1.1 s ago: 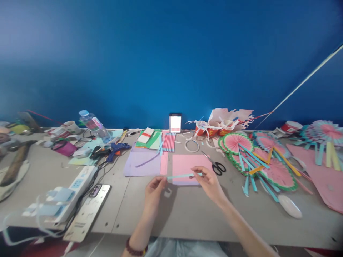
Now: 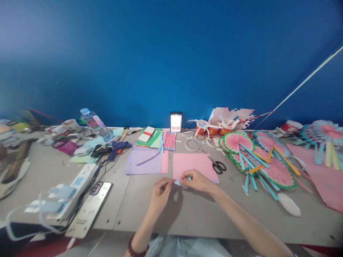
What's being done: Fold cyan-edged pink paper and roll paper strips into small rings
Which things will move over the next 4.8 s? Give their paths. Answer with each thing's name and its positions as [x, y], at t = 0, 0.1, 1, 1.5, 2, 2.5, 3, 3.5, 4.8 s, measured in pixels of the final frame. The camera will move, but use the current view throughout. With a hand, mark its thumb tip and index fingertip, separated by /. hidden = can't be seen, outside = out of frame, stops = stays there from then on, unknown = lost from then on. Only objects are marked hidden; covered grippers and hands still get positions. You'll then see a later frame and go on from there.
left hand: [170, 180]/[174, 182] [167, 182]/[170, 178] [175, 195]/[180, 188] [175, 195]/[180, 188] [170, 191]/[172, 183] [171, 191]/[172, 181] stops

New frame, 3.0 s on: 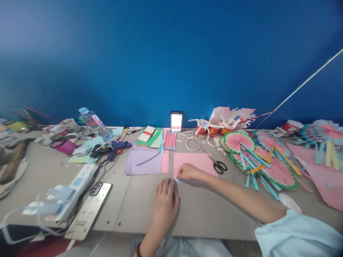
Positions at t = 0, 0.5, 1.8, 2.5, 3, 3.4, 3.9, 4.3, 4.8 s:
cyan paper edging strip: [178, 181] [178, 180] [184, 180] [185, 181] [185, 180] [188, 180] stops
left hand: [172, 191]/[175, 181] [173, 192]/[175, 180] [172, 191]/[175, 180] [172, 191]/[175, 180] [173, 187]/[175, 179] [178, 191]/[183, 179] [183, 193]/[185, 179] [187, 196]/[189, 180] [190, 196]/[191, 180]

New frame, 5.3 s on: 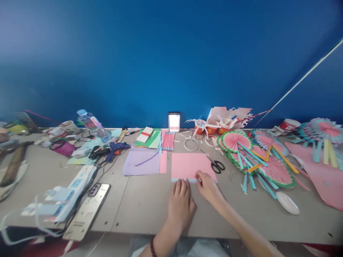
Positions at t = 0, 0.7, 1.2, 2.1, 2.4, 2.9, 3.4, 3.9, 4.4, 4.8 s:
thin cyan paper offcut: hidden hidden hidden hidden hidden hidden [205, 105] [194, 170] [192, 207] [190, 190]
left hand: [188, 197]/[188, 181] [191, 197]/[191, 181] [185, 195]/[187, 180] [177, 194]/[179, 183] [177, 194]/[179, 183] [177, 195]/[179, 182] [177, 194]/[179, 182] [176, 180]/[177, 173] [186, 198]/[187, 198] [179, 186]/[180, 187]
right hand: [200, 179]/[195, 179] [199, 193]/[191, 182] [206, 196]/[195, 180] [201, 125]/[200, 124] [199, 126]/[198, 127] [199, 125]/[199, 126] [204, 109]/[203, 110] [188, 164]/[190, 163] [194, 211]/[194, 208] [199, 192]/[200, 190]

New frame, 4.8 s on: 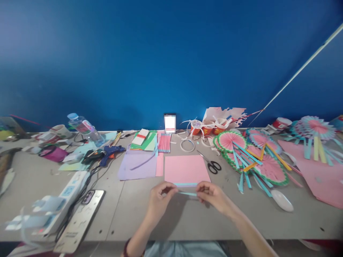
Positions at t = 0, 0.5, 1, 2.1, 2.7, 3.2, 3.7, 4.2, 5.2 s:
thin cyan paper offcut: [187, 193] [152, 151] hidden hidden hidden hidden hidden hidden hidden
curved cyan paper strip: [156, 148] [156, 148] [156, 146] [156, 145] [156, 146] [163, 148] [161, 141] [168, 130] [175, 129]
thin white tape roll: [187, 146] [187, 146] [187, 146] [187, 146] [187, 146] [187, 145] [186, 143] [183, 132] [183, 138]
left hand: [176, 189]/[176, 190] [156, 150]/[156, 149] [153, 152]/[155, 149] [152, 151]/[153, 150] [153, 151]/[154, 152] [161, 152]/[160, 154] [159, 146]/[157, 148] [166, 131]/[165, 135] [171, 139]/[171, 140]
right hand: [196, 194]/[197, 193] [191, 156]/[189, 156] [194, 155]/[191, 154] [194, 157]/[190, 156] [196, 154]/[193, 153] [195, 152]/[189, 150] [191, 146]/[189, 146] [188, 140]/[186, 139] [183, 146]/[180, 144]

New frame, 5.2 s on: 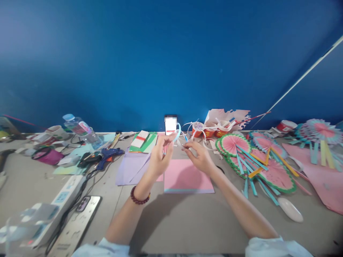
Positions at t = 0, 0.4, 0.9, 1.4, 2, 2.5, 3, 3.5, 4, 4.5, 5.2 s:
curved cyan paper strip: [177, 133] [179, 138] [179, 135] [179, 134] [179, 132] [179, 138] [182, 142] [179, 152] [176, 164] hidden hidden
thin white tape roll: [185, 141] [184, 142] [184, 143] [184, 142] [185, 144] [188, 145] [188, 149] [195, 154] [189, 161] [189, 158] [194, 170]
left hand: [173, 144]/[173, 144] [176, 146]/[176, 146] [175, 142]/[173, 147] [175, 142]/[173, 146] [174, 141]/[171, 144] [176, 141]/[173, 146] [179, 145]/[176, 147] [173, 151]/[172, 153] [182, 152]/[178, 151] [182, 149]/[181, 150] [182, 149]/[181, 149]
right hand: [186, 150]/[182, 148] [187, 148]/[183, 145] [186, 149]/[183, 148] [188, 149]/[185, 145] [187, 148]/[185, 142] [187, 150]/[184, 142] [187, 149]/[186, 146] [192, 145]/[194, 143] [183, 155]/[189, 152] [183, 153]/[190, 151] [186, 154]/[187, 157]

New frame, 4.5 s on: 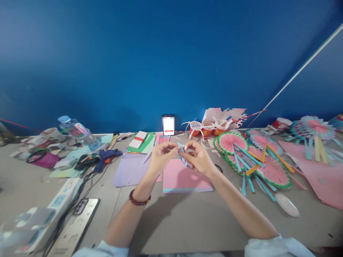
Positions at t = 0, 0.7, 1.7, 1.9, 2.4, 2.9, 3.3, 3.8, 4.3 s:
thin white tape roll: [186, 157] [192, 169] stops
left hand: [179, 149]/[178, 149] [179, 148]/[178, 149] [184, 152]/[184, 152] [184, 152]/[184, 152] [184, 152]/[184, 153] [184, 153]/[184, 154] [185, 153]/[184, 153] [184, 149]/[181, 151] [186, 152]/[184, 153]
right hand: [180, 153]/[187, 151] [183, 153]/[185, 156] [185, 150]/[186, 155] stops

